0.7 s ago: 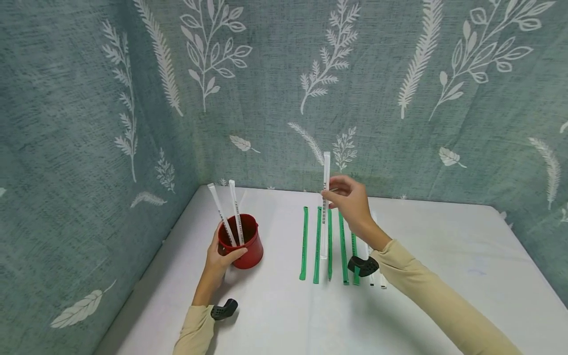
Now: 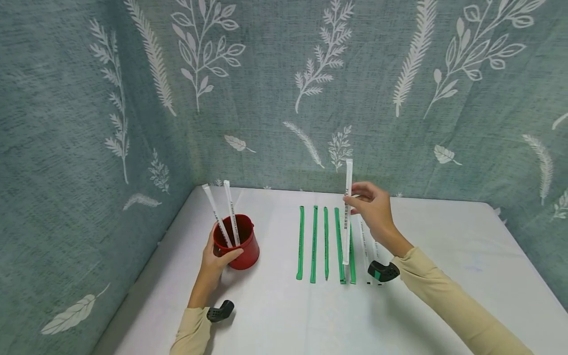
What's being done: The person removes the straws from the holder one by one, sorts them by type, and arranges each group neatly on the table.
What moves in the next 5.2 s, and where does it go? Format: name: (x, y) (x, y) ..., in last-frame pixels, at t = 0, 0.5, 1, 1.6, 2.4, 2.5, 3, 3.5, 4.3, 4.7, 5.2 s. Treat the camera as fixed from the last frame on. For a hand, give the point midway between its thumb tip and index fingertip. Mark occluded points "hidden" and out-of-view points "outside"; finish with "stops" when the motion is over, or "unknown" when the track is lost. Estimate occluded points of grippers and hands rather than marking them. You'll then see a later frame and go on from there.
white paper-wrapped straw: (347, 211) (376, 215) (384, 222) (400, 229) (398, 237) (398, 239) (397, 244) stops
right hand: (339, 192) (357, 196) (366, 203) (379, 208) (379, 220) (379, 221) (376, 228) (379, 228) (353, 206) (335, 199) (317, 195)

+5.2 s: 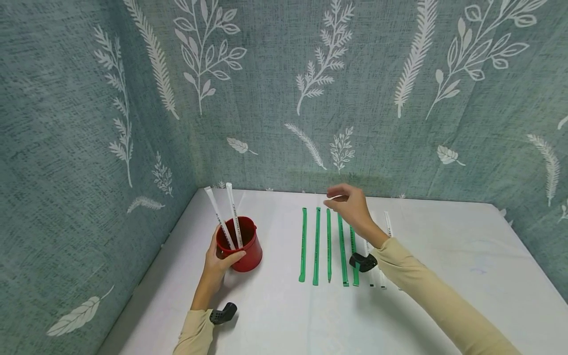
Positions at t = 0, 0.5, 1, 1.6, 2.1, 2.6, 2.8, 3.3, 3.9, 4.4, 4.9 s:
white paper-wrapped straw: (234, 216) (234, 216) (234, 216) (234, 216) (234, 216) (234, 216) (234, 216) (233, 215) (242, 209) (247, 200) (257, 186)
right hand: (318, 196) (303, 195) (287, 197) (268, 197) (252, 199) (235, 203) (232, 203) (226, 207) (232, 199) (241, 184) (252, 169)

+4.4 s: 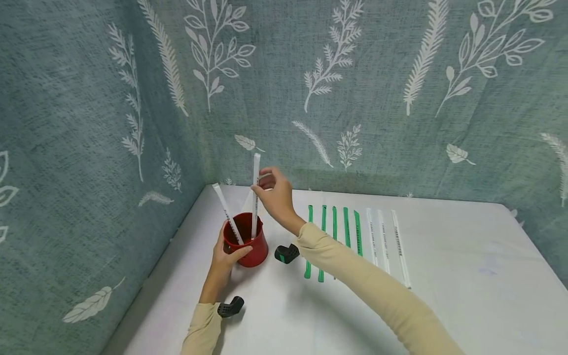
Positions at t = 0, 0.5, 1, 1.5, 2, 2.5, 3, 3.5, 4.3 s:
white paper-wrapped straw: (255, 196) (264, 182) (290, 175) (316, 186) (344, 196) (360, 204) (378, 210) (400, 216) (411, 231)
right hand: (249, 180) (260, 165) (285, 158) (310, 165) (336, 174) (351, 179) (367, 184) (385, 191) (396, 204)

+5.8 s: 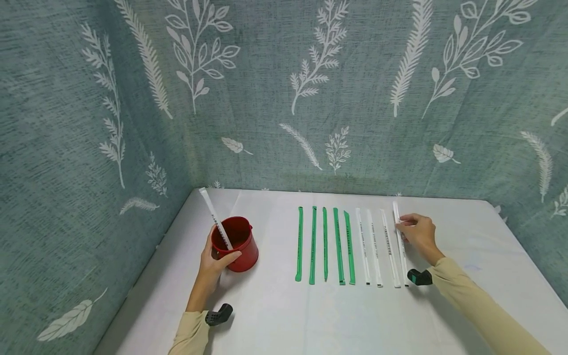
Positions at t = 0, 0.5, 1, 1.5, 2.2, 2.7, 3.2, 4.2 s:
white paper-wrapped straw: (400, 243) (401, 247) (393, 254) stops
right hand: (389, 221) (388, 225) (379, 215) (351, 207) (319, 202) (294, 201) (273, 199) (229, 205)

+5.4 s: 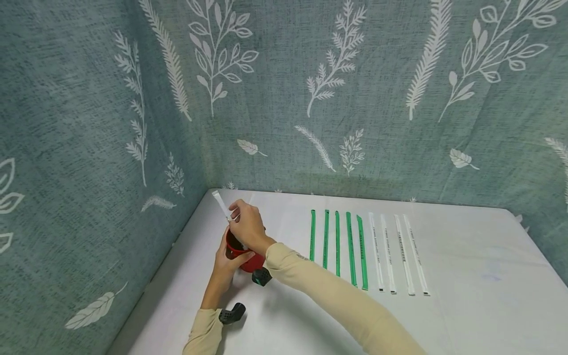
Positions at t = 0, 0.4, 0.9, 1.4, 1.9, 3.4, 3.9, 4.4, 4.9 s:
white paper-wrapped straw: (229, 218) (228, 218) (242, 211) (255, 201) (266, 194) (319, 194) (343, 194) (366, 199) (377, 202)
right hand: (224, 214) (222, 215) (232, 204) (246, 192) (260, 181) (312, 176) (335, 177) (358, 180) (369, 183)

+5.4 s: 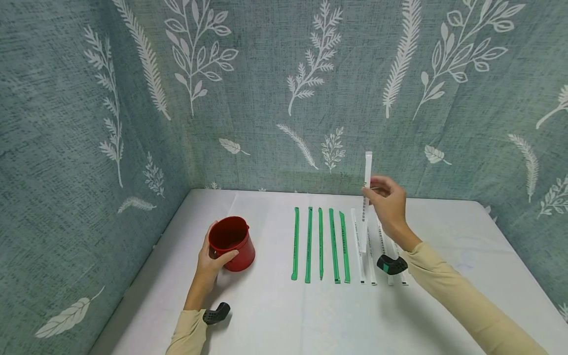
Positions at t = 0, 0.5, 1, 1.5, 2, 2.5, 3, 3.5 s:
white paper-wrapped straw: (366, 202) (375, 207) (388, 213) (397, 223) (403, 230) (409, 242) (409, 251) (414, 254)
right hand: (358, 183) (366, 186) (377, 192) (385, 201) (392, 207) (397, 220) (396, 234) (408, 232)

